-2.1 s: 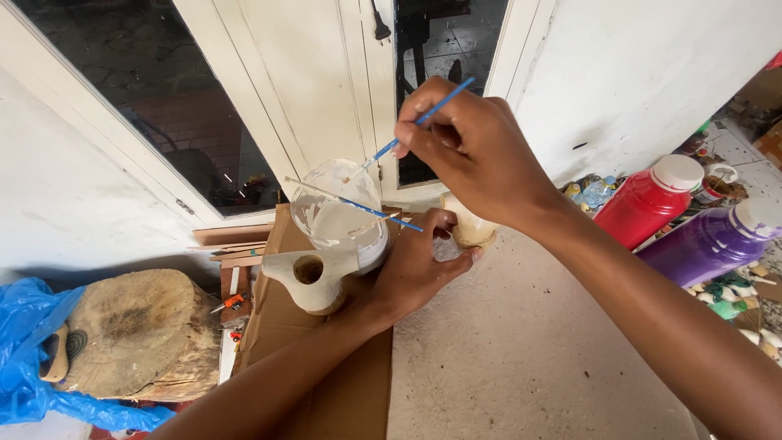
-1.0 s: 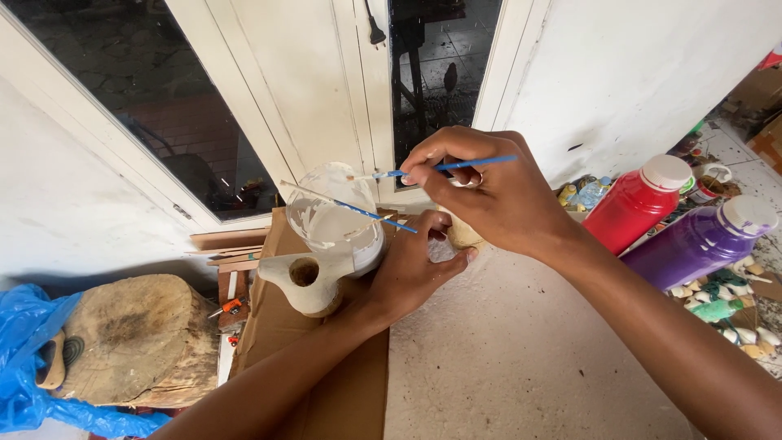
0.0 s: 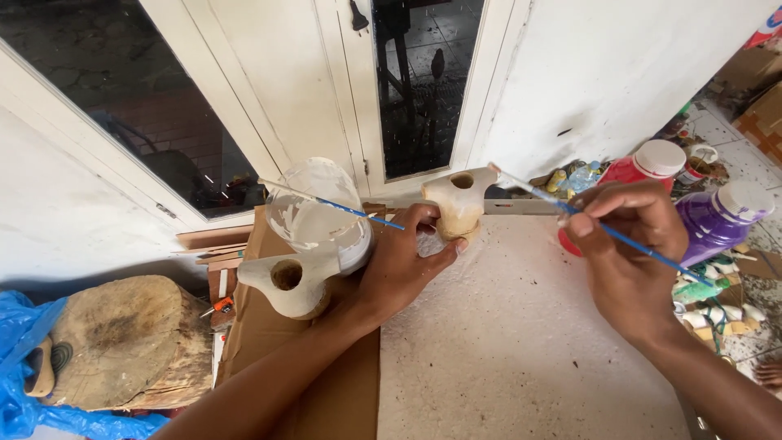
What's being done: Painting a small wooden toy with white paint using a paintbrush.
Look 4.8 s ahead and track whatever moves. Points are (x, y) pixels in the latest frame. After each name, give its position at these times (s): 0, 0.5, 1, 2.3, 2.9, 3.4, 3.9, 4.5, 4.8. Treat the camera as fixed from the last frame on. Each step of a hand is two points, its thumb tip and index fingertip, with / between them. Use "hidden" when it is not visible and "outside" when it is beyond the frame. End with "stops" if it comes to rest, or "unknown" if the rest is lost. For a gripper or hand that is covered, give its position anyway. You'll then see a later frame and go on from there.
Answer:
thin blue paintbrush: (601, 225) (562, 253) (560, 259) (581, 227) (549, 256) (559, 260) (575, 242) (579, 245) (545, 262)
right hand: (574, 218)/(592, 211) (535, 244)/(534, 237) (535, 244)/(528, 246) (530, 213)/(546, 208) (504, 234)/(501, 238) (514, 236)/(517, 240) (527, 224)/(546, 224) (530, 220)/(543, 228) (506, 239)/(511, 249)

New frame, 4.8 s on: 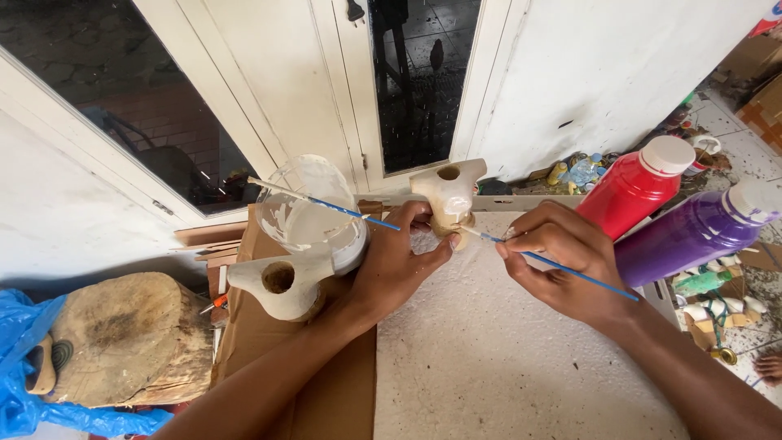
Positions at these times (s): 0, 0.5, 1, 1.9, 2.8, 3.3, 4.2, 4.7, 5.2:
thin blue paintbrush: (546, 262) (556, 251) (562, 248) (571, 247) (579, 247) (571, 260) (575, 243) (572, 240) (565, 259)
right hand: (506, 238)/(511, 248) (516, 228)/(520, 237) (525, 225)/(527, 233) (526, 219)/(535, 227) (533, 224)/(547, 227) (524, 236)/(533, 243) (530, 217)/(543, 225) (527, 214)/(537, 222) (517, 232)/(527, 242)

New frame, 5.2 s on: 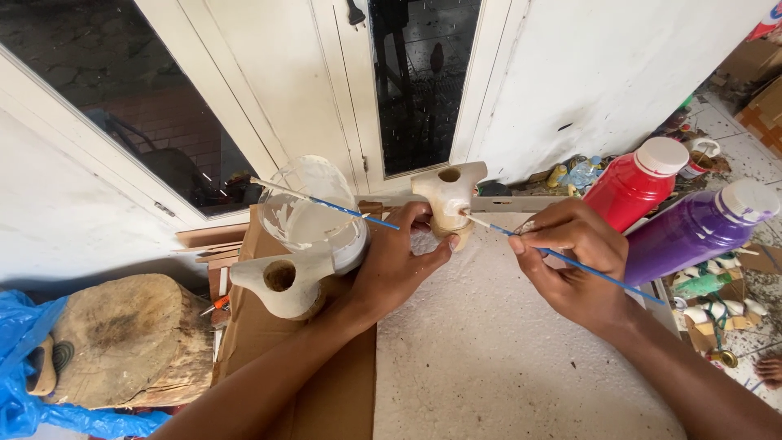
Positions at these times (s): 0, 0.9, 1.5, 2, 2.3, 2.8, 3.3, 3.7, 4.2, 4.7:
thin blue paintbrush: (562, 258) (574, 245) (563, 253) (566, 241) (560, 256) (568, 242) (561, 257) (566, 248) (564, 245) (548, 255)
right hand: (515, 232)/(525, 241) (530, 219)/(538, 228) (518, 230)/(521, 240) (524, 218)/(529, 225) (512, 239)/(521, 246) (520, 223)/(529, 229) (514, 236)/(523, 245) (521, 223)/(528, 232) (518, 219)/(527, 229) (508, 234)/(510, 242)

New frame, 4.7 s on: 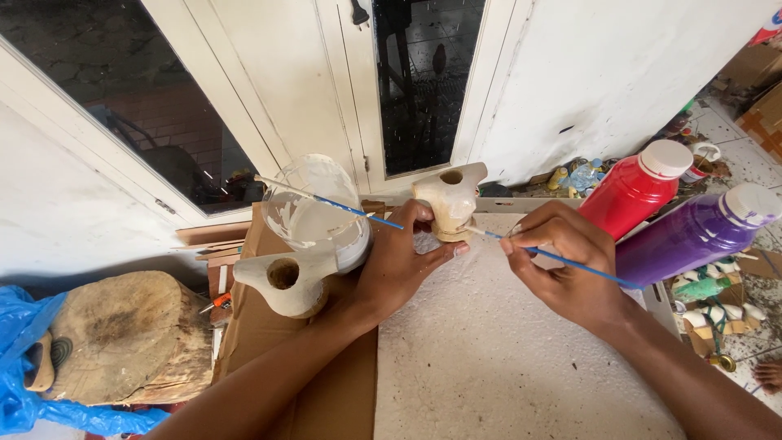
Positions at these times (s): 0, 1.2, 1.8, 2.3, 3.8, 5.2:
thin blue paintbrush: (551, 257) (549, 274) (548, 262) (560, 261) (567, 249) (564, 257)
right hand: (512, 234)/(514, 242) (506, 250)/(510, 262) (509, 234)/(513, 244) (520, 231)/(523, 244) (520, 226)/(530, 233) (518, 232)/(527, 241)

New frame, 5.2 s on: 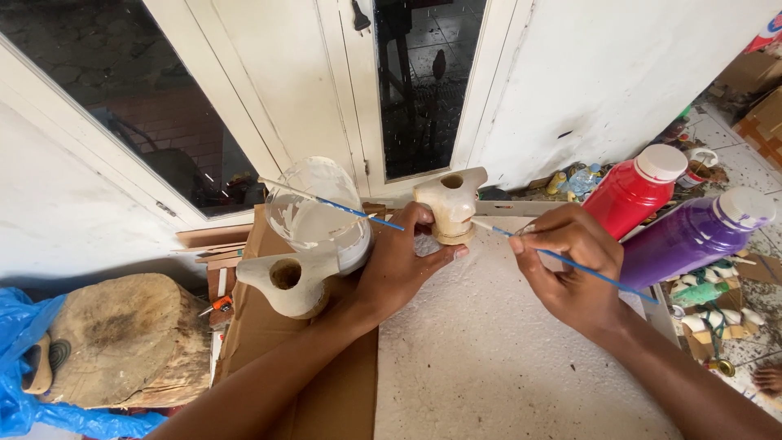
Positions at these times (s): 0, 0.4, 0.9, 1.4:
thin blue paintbrush: (562, 259) (564, 271) (569, 263) (538, 294)
right hand: (517, 235)/(526, 243) (519, 240)/(529, 251) (524, 230)/(534, 240) (501, 265)/(502, 272)

